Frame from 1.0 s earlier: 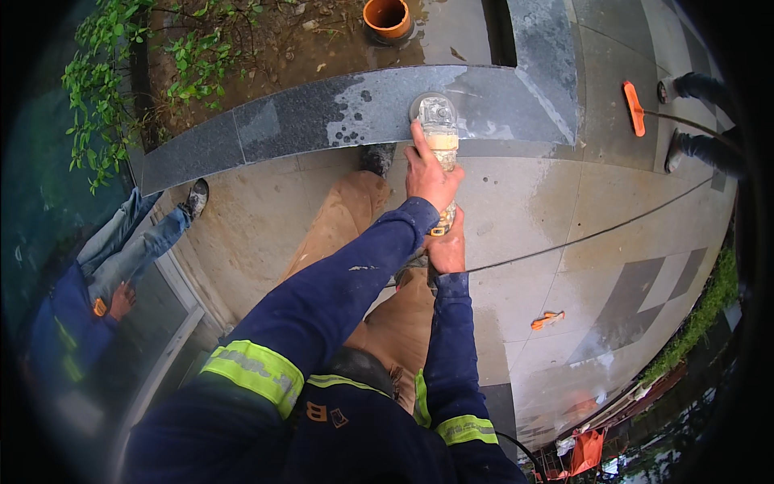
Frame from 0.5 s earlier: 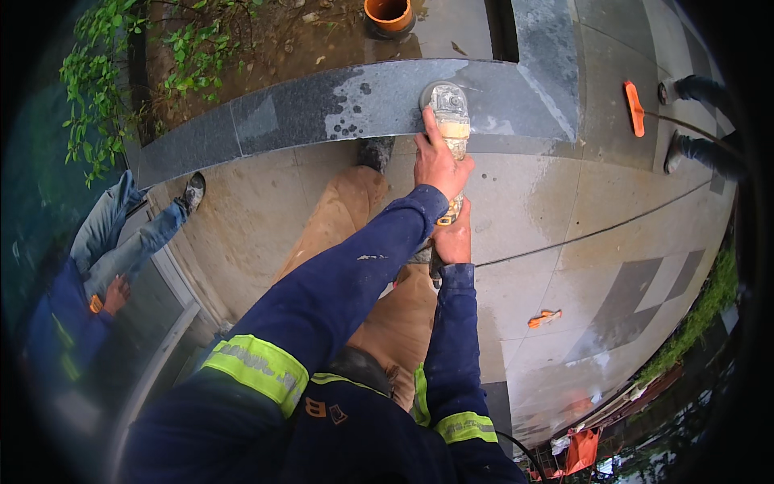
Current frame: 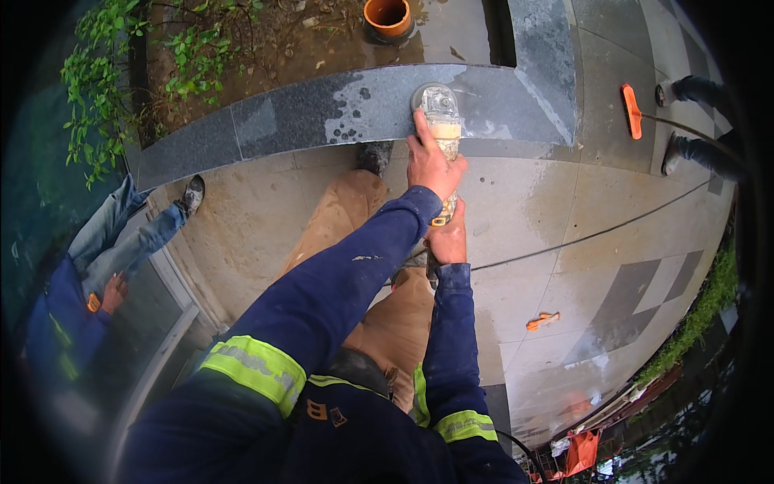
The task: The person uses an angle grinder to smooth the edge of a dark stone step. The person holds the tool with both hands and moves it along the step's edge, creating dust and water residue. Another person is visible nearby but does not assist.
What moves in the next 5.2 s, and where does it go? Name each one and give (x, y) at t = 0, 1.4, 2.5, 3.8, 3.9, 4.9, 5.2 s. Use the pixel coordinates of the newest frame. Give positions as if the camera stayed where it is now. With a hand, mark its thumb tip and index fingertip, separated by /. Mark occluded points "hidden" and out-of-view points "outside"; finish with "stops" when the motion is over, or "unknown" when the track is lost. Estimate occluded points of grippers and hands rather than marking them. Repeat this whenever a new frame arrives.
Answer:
dusty yellow angle grinder: (443, 142) (443, 142) (440, 156) stops
left hand: (456, 162)/(412, 112) (458, 164)/(410, 115) (454, 178)/(409, 131) stops

